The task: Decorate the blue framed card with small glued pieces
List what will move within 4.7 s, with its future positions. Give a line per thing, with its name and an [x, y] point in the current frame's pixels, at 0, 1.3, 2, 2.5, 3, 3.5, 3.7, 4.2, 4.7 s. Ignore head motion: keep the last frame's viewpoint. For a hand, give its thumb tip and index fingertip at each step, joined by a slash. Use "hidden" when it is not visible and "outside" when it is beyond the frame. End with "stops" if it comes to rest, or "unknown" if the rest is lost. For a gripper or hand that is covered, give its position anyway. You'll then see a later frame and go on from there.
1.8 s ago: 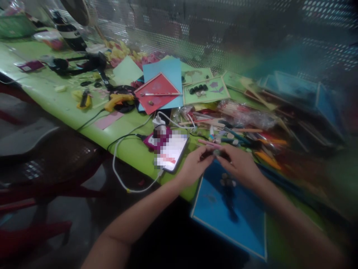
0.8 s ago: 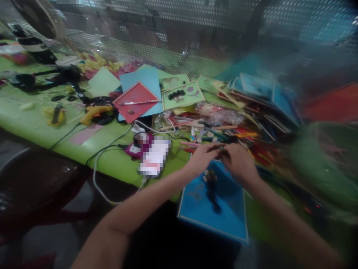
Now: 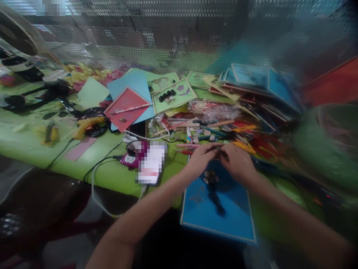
left hand: [221, 151]/[227, 146] [218, 154]/[225, 148] [217, 154]/[225, 149] [217, 154]/[223, 147] [217, 153]/[224, 147] [216, 153]/[224, 148] [219, 151]/[224, 146] [218, 151]/[220, 150] [218, 152]/[219, 155]
right hand: [220, 154]/[221, 157] [220, 155]/[222, 159] [219, 155]/[222, 159] [220, 155]/[221, 160] [220, 155]/[221, 158] [218, 154]/[219, 158] [217, 154]/[217, 151] stops

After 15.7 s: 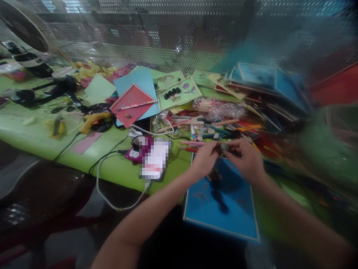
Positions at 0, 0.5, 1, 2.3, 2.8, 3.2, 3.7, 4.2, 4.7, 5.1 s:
left hand: [216, 152]/[225, 150] [222, 148]/[225, 151] [217, 151]/[226, 149] [220, 148]/[222, 149] stops
right hand: [224, 151]/[225, 146] [224, 150]/[225, 146] [224, 149]/[226, 146] [223, 150]/[226, 146] [223, 149]/[227, 145] [225, 147]/[230, 151] [226, 148]/[232, 155] [227, 148]/[231, 155] [226, 148]/[233, 157] [228, 146]/[235, 159]

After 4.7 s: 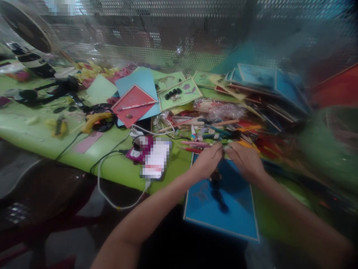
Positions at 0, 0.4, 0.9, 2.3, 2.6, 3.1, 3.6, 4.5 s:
left hand: [221, 149]/[221, 156] [221, 148]/[223, 155] [222, 150]/[219, 156] [224, 150]/[220, 157] [222, 150]/[220, 156] [224, 149]/[222, 156] [220, 150]/[217, 155] [216, 139]/[218, 145]
right hand: [226, 148]/[233, 157] [228, 146]/[235, 159] [227, 147]/[236, 158] [227, 149]/[233, 157] [228, 148]/[234, 157] [228, 148]/[232, 156] [226, 149]/[232, 155] [227, 143]/[225, 148]

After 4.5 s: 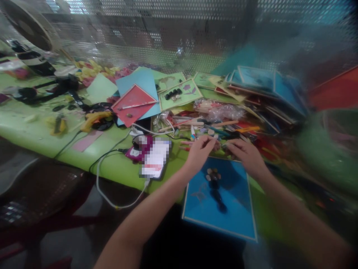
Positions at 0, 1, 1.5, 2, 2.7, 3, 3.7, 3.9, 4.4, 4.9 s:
flat grey-green pebble: [224, 144] [223, 149] [229, 157] [232, 188] stops
left hand: [216, 139]/[217, 145] [223, 147]/[221, 147] [225, 147]/[223, 146] [226, 146]/[222, 145] [226, 146]/[222, 145] [225, 144]/[221, 143] [192, 127]/[192, 137] [192, 129]/[190, 130] [184, 126]/[184, 129] [184, 124]/[184, 129]
right hand: [226, 144]/[224, 149] [223, 152]/[222, 148] [226, 162]/[229, 157] [225, 191]/[236, 187] [234, 192]/[232, 188] [234, 191]/[232, 186] [242, 137]/[239, 138] [233, 143]/[232, 142] [225, 135]/[219, 134] [211, 132]/[210, 131]

